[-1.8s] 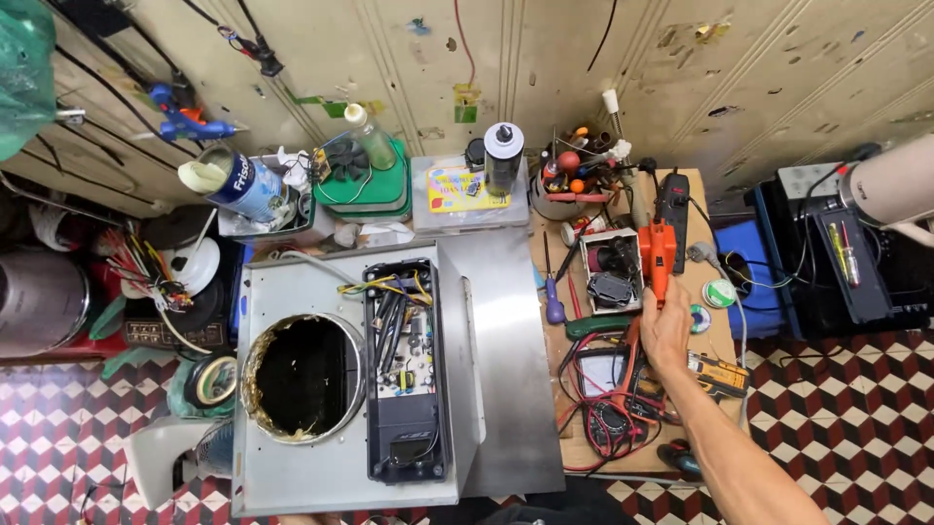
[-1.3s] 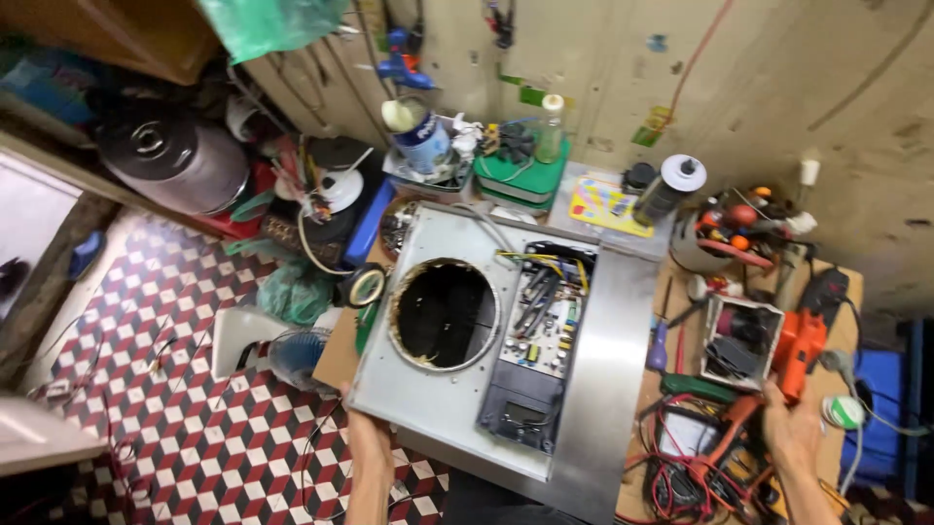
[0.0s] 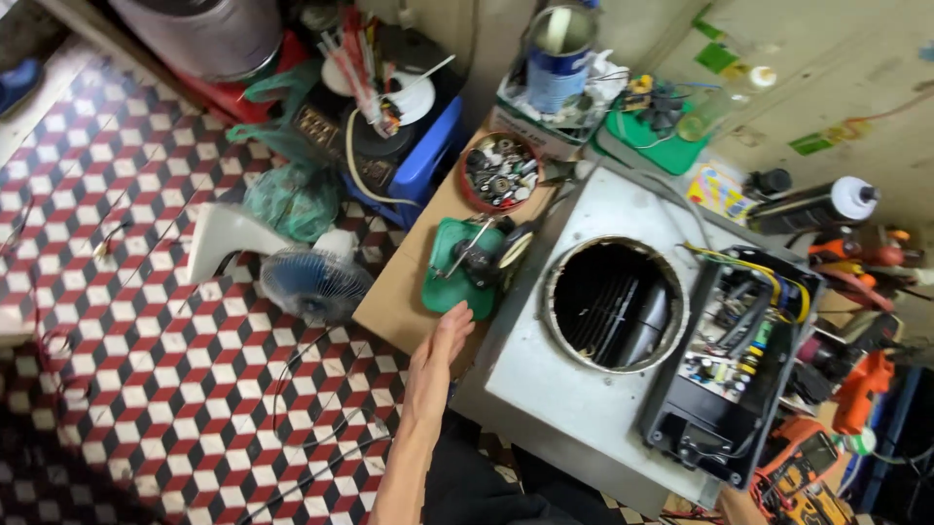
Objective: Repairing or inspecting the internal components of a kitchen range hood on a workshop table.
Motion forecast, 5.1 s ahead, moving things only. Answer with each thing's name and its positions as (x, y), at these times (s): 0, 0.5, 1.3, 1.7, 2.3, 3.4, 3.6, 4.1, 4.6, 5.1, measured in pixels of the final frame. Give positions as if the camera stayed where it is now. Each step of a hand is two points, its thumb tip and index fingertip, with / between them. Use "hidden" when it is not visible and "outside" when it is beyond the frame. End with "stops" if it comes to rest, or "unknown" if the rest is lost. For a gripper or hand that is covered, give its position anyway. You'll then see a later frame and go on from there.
stainless steel range hood: (642, 357) (539, 333) (596, 359) (619, 374) (646, 373) (738, 404) (744, 390) (724, 392) (720, 382) (695, 373)
right hand: (713, 448)/(703, 448) (735, 369)/(732, 367) (738, 380)/(734, 396) (798, 424)/(787, 439) (818, 436)/(825, 467) outside outside outside outside outside

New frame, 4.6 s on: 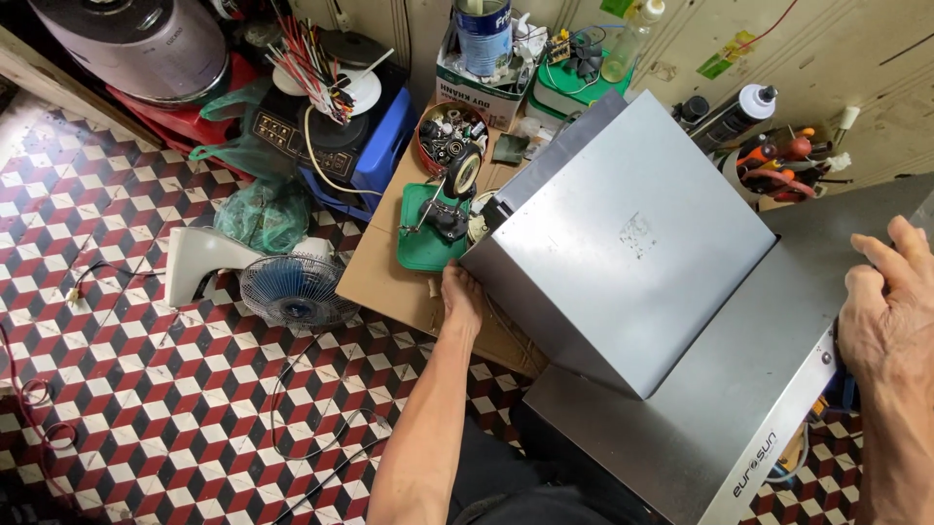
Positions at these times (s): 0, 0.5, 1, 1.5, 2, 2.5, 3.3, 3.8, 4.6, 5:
stainless steel range hood: (686, 306) (676, 304) (702, 293) (733, 293) (718, 258) (724, 249) (706, 241) (723, 263) (819, 333) (822, 319)
black power cord: hidden hidden hidden hidden hidden hidden outside outside (709, 447) (698, 442)
left hand: (454, 265)/(455, 255) (533, 339)/(523, 304) (656, 517)/(652, 437) outside/(636, 429) (638, 474)/(645, 385) (703, 466)/(634, 442) (677, 429)/(628, 395) (710, 458)/(672, 414) (673, 433)/(631, 413) (673, 426)/(633, 406)
right hand: (872, 278)/(863, 248) (908, 262)/(895, 238) outside/(914, 148) outside/(923, 144) outside/(916, 138) outside/(930, 141) outside/(909, 126) outside/(925, 115) (765, 419)/(736, 413) (750, 430)/(725, 431)

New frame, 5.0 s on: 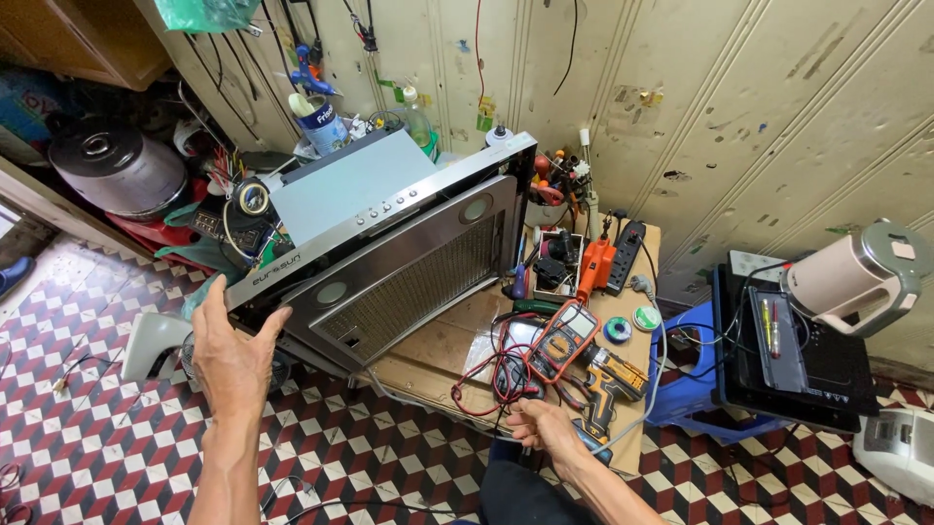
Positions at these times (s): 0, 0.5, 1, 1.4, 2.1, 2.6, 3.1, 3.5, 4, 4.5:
stainless steel range hood: (382, 233) (388, 237) (385, 236) (389, 236) (385, 232) (362, 217) (358, 208) stops
left hand: (287, 312)/(219, 278) (321, 316)/(226, 273) (333, 303)/(252, 263) (327, 301)/(257, 264) (330, 297)/(261, 261) (362, 260)/(324, 226) (373, 265)/(339, 225) stops
right hand: (525, 401)/(514, 410) (523, 399)/(512, 406) (527, 412)/(518, 420) (524, 416)/(512, 423) (493, 396)/(488, 399) (428, 234)/(425, 203) (424, 224)/(413, 191) stops

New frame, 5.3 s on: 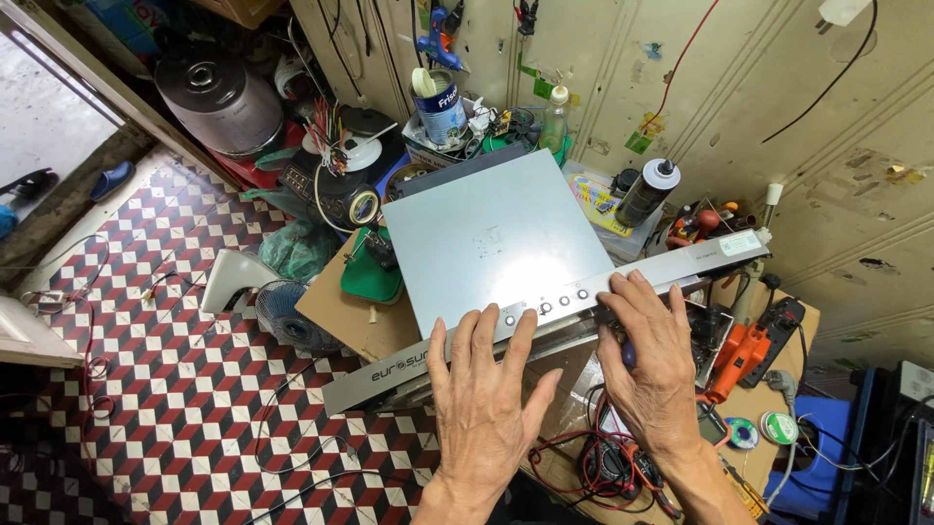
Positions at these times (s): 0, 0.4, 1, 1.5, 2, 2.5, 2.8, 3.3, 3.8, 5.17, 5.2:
left hand: (559, 380)/(528, 315) (561, 381)/(527, 315) (583, 377)/(548, 308) (535, 353)/(492, 297) (509, 346)/(474, 307) stops
right hand: (604, 332)/(606, 296) (602, 332)/(605, 296) (604, 331)/(606, 296) (605, 332)/(608, 295) (584, 344)/(578, 301) (581, 346)/(567, 302) (581, 345)/(568, 301) (600, 332)/(604, 294) (596, 336)/(595, 292) (577, 357)/(568, 332) (576, 360)/(567, 340)

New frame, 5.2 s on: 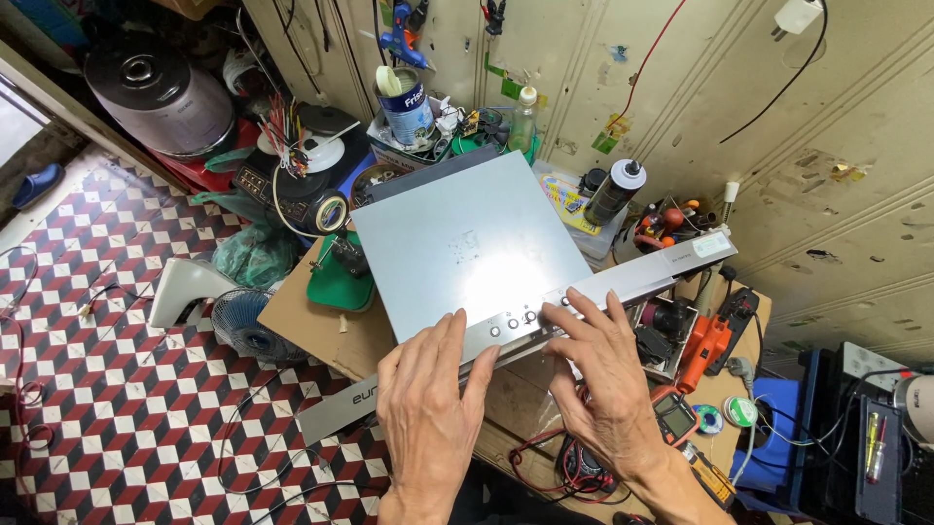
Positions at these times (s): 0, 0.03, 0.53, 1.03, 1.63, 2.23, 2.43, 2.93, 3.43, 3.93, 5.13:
right hand: (561, 367)/(553, 343) (560, 370)/(552, 351) (529, 395)/(526, 393) (545, 383)/(544, 381) (573, 371)/(570, 369) (525, 393)/(522, 389) (524, 395)/(521, 391) (541, 382)/(538, 378) (554, 380)/(549, 376) (588, 355)/(584, 338) (519, 400)/(508, 342)

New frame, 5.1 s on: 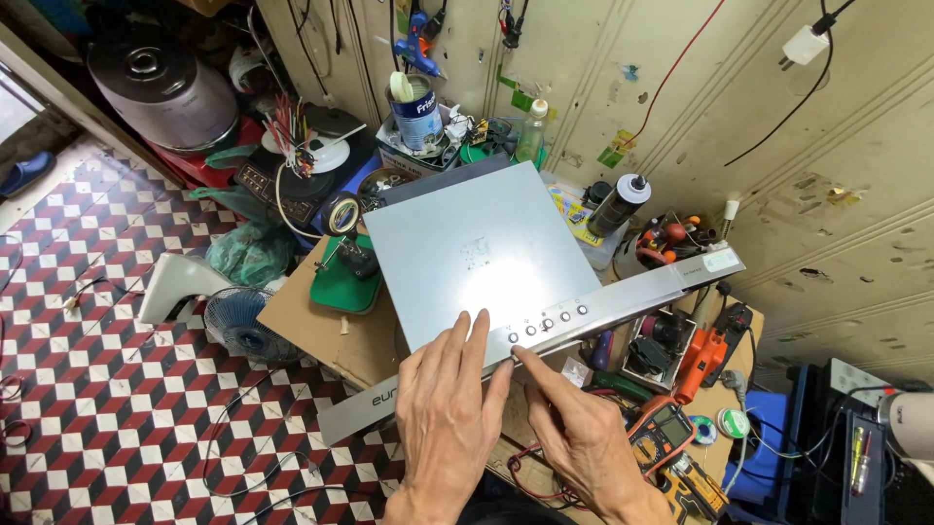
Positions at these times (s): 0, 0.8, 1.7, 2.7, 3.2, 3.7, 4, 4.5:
left hand: (507, 369)/(476, 317) (504, 372)/(475, 317) (506, 374)/(476, 318) (521, 390)/(499, 331) stops
right hand: (535, 401)/(526, 343) (528, 398)/(524, 340) (527, 391)/(522, 335) (543, 388)/(545, 335) (545, 388)/(547, 335) (542, 392)/(545, 335) (541, 395)/(550, 341) (600, 343)/(611, 305)

